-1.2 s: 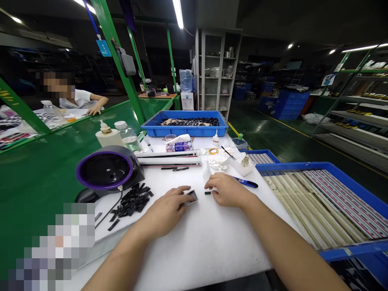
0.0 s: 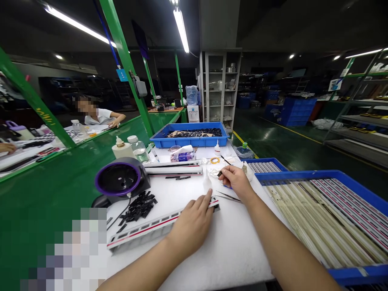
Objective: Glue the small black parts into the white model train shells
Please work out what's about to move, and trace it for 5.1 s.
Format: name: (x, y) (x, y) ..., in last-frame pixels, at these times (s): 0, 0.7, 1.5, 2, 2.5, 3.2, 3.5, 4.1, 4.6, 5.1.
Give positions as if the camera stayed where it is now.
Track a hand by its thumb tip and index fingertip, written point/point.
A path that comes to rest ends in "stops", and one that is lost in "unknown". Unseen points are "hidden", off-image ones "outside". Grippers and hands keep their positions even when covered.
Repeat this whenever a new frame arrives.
white model train shell with red stripe: (164, 224) (174, 224) (176, 223) (180, 222) (176, 221) (185, 219) stops
small black plastic part: (219, 174) (206, 177) hidden hidden hidden hidden hidden hidden hidden hidden
translucent white glue squeeze bottle: (207, 183) (207, 183) (207, 183) (207, 183) (178, 175) (158, 204) (147, 216) stops
left hand: (205, 219)/(210, 213) (117, 260)/(116, 228) (131, 245)/(131, 232) (122, 247)/(138, 241) (139, 243)/(139, 241) (142, 241)/(139, 241) stops
right hand: (222, 170)/(221, 174) (208, 176)/(207, 179) (132, 244)/(124, 248) (213, 180)/(216, 169) (171, 177)/(173, 162) (143, 200)/(149, 211) (131, 215)/(147, 230) (130, 216)/(143, 230) (131, 216)/(143, 229) (133, 214)/(146, 228)

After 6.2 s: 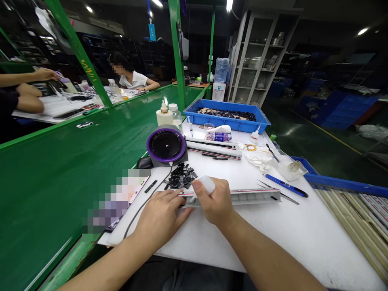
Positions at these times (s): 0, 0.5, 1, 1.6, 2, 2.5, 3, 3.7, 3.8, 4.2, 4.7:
white model train shell with red stripe: (233, 196) (229, 197) (222, 198) (221, 199) (225, 197) (225, 196) (227, 199) stops
translucent white glue squeeze bottle: (205, 186) (237, 163) (247, 155) (243, 165) stops
thin metal applicator stick: hidden hidden hidden hidden (295, 159) (295, 158) (319, 155) (189, 207) (188, 207) (186, 207) (191, 205)
right hand: (195, 182)/(206, 198) (242, 153)/(226, 164) (246, 153)/(246, 148) (244, 171)/(245, 158) (300, 157)/(303, 158) (300, 154)/(303, 158) (344, 153)/(349, 159) (199, 202)/(199, 208) (196, 203)/(197, 206) (194, 204)/(195, 206) (201, 206)/(200, 204)

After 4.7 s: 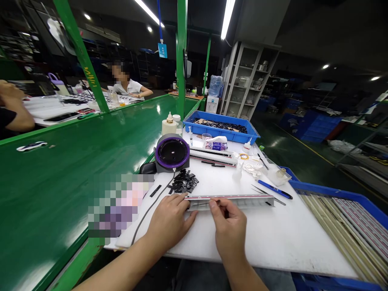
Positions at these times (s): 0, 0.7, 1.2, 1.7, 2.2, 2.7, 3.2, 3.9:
thin metal applicator stick: (202, 203) (295, 164) hidden hidden hidden hidden hidden hidden
metal tweezers: (270, 196) (270, 196) (270, 196) hidden hidden hidden hidden (277, 192)
left hand: (195, 210)/(191, 208) (195, 208)/(190, 205) (197, 208)/(190, 204) (194, 203)/(186, 203) (193, 205)/(186, 205) (196, 210)/(192, 208) (228, 199)/(228, 185) (229, 210)/(235, 199)
right hand: (211, 203)/(209, 203) (303, 163)/(302, 165) (283, 185)/(277, 185) (261, 205)/(257, 189) (262, 203)/(256, 192) (261, 204)/(255, 191) (269, 205)/(263, 185) (289, 200)/(285, 195)

